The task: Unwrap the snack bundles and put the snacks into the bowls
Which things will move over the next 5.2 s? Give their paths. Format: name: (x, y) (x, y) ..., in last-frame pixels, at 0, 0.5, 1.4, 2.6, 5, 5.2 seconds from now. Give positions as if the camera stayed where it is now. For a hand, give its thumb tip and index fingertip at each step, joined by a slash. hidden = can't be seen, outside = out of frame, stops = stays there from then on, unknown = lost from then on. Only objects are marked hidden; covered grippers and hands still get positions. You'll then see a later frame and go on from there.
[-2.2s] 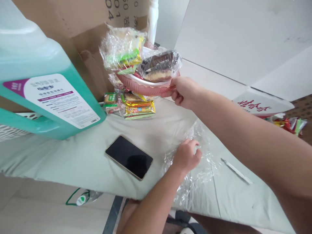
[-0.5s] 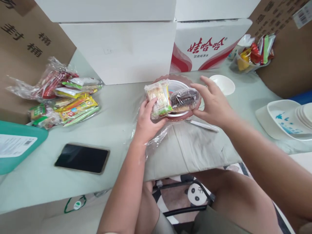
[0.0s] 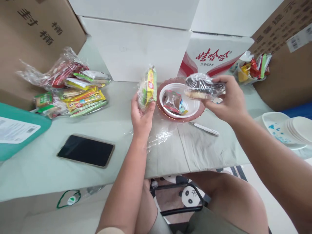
cracker and yellow snack packet bundle: (148, 88) (116, 97) (120, 101) stops
dark brown wrapped snack bundle: (204, 86) (133, 81) (140, 88) stops
small red and teal snack bundle: (172, 101) (173, 101) (174, 102) (108, 79) stops
small yellow and brown snack bundle: (183, 107) (183, 108) (183, 111) (123, 84) stops
clear plastic wrap sheet: (158, 135) (158, 135) (160, 126) (164, 130) (158, 128) (158, 130)
left hand: (155, 100)/(142, 91) (127, 106)/(109, 97) (164, 131)/(167, 112) (165, 132)/(167, 114) (169, 131)/(163, 105) (170, 140)/(163, 110)
right hand: (201, 100)/(207, 82) (140, 89)/(133, 75) (166, 106)/(178, 92) (135, 83)/(133, 78) unknown

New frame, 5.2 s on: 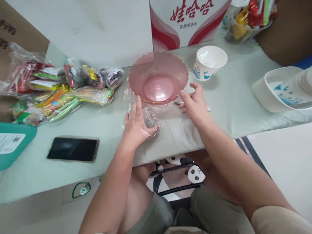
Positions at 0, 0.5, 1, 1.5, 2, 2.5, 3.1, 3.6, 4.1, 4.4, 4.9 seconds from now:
pink translucent bowl: (158, 79) (161, 71) stops
clear plastic wrap sheet: (145, 119) (155, 119) (161, 136) (161, 134) (156, 130) (152, 125) (160, 117) (163, 125) (161, 121) (160, 116) (165, 119)
left hand: (156, 127)/(139, 96) (151, 129)/(151, 135) (171, 157)/(172, 146) (142, 120)/(143, 108) (133, 112)/(124, 105) (118, 103)/(110, 103) (141, 112)/(138, 111) (134, 118)/(138, 121) (138, 117)/(130, 103) (133, 112)/(130, 110) (130, 110)/(134, 117)
right hand: (179, 97)/(187, 86) (179, 86)/(180, 81) (185, 83)/(190, 78) (177, 121)/(173, 110) (181, 109)/(181, 113) (183, 104)/(190, 106) (183, 112)/(181, 109) (193, 106)/(192, 117) (183, 117)/(185, 102) (184, 111)/(188, 107) (201, 99)/(197, 110)

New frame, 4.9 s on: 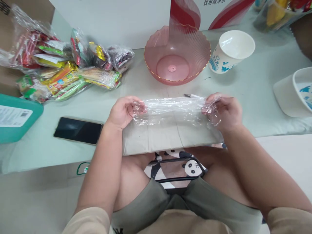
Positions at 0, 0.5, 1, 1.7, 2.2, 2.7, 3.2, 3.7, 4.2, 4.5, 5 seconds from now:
clear plastic wrap sheet: (173, 109) (169, 107) (170, 108) (183, 108) (188, 128) (178, 115) (205, 109) (218, 133) (206, 125) (207, 119) (204, 123)
left hand: (137, 96)/(140, 104) (142, 102)/(134, 99) (139, 96)/(136, 103) (147, 100)/(141, 103) (172, 109)/(163, 89) (165, 95)/(171, 90) (177, 103)/(175, 103) (231, 161)/(226, 164) (193, 125)/(199, 125) (219, 132)/(208, 135) (216, 131)/(210, 118)
right hand: (217, 92)/(208, 103) (193, 107)/(199, 107) (209, 93)/(201, 105) (218, 113)/(216, 113) (203, 137)/(195, 126) (191, 143)/(187, 150) (257, 115)/(219, 116) (215, 110)/(201, 116) (209, 141)/(203, 145) (206, 126)/(199, 127) (207, 131)/(210, 137)

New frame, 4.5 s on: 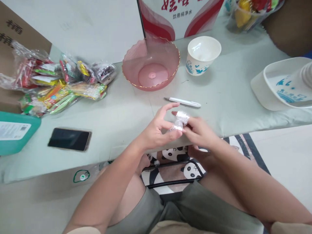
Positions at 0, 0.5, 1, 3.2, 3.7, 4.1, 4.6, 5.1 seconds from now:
cracker and yellow snack packet bundle: (88, 90) (88, 90) (88, 90) (88, 90) (88, 90) (89, 93) (131, 105) (143, 110)
clear plastic wrap sheet: (179, 121) (178, 125) (169, 106) hidden hidden hidden hidden (190, 53)
left hand: (184, 133)/(180, 136) (187, 131)/(185, 120) (180, 109)/(173, 102) (92, 104)/(90, 107) (78, 103)/(82, 104) (69, 104)/(77, 108) (129, 104)/(129, 98) (139, 113)/(132, 98)
right hand: (182, 127)/(176, 128) (182, 132)/(185, 138) (191, 115)/(183, 111) (139, 112)/(137, 113) (98, 105)/(90, 97) (98, 101)/(92, 95) (134, 123)/(125, 112) (181, 108)/(179, 101)

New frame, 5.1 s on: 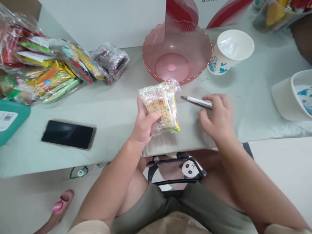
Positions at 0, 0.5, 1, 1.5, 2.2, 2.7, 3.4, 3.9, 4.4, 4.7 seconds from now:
cracker and yellow snack packet bundle: (161, 108) (162, 112) (163, 110) (144, 97) (136, 100) (169, 109) (151, 103) (163, 124) (165, 129) (167, 129)
clear plastic wrap sheet: hidden hidden hidden hidden hidden hidden (157, 135) (144, 155) (145, 157) (142, 154)
white utility knife: (199, 102) (214, 95) (180, 121) (168, 130) (183, 109) stops
left hand: (161, 112)/(151, 93) (164, 124)/(160, 103) (164, 127)/(164, 108) (151, 115)/(140, 98) (128, 97)/(121, 93) (167, 117)/(161, 99) (145, 99)/(134, 88) (163, 122)/(160, 101) (166, 125)/(166, 105) (164, 126)/(167, 105)
right hand: (202, 109)/(200, 101) (211, 104)/(211, 105) (177, 116)/(177, 123) (163, 130)/(166, 141) (184, 117)/(189, 125) (172, 126)/(171, 114) (169, 143)/(167, 146) (184, 118)/(182, 118) (183, 119)/(183, 121) (190, 107)/(195, 111)

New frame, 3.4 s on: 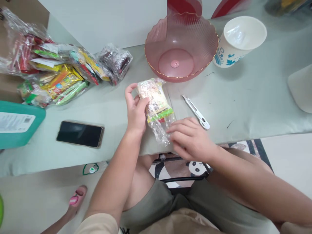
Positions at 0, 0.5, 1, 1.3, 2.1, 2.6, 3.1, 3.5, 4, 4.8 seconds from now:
cracker and yellow snack packet bundle: (155, 101) (168, 122) (169, 127) (172, 126) (176, 117) (164, 115) (157, 108) (159, 114) (153, 114) (134, 120)
clear plastic wrap sheet: (162, 132) (150, 152) (151, 154) (148, 151) (179, 146) (181, 109) (171, 107) (178, 116) (168, 109) (160, 124)
left hand: (149, 96)/(138, 86) (167, 119)/(164, 98) (171, 122)/(170, 101) (169, 123)/(171, 102) (178, 117)/(170, 98) (160, 113)/(151, 93) (164, 122)/(171, 117) (161, 118)/(161, 118) (149, 118)/(146, 97) (137, 125)/(134, 115)
right hand: (175, 140)/(173, 143) (189, 115)/(187, 114) (188, 116)/(188, 117) (196, 103)/(200, 107) (177, 114)/(182, 116) (194, 101)/(195, 109) (187, 121)/(172, 120) (197, 126)/(198, 134) (171, 124)/(168, 122) (168, 125)/(157, 114)

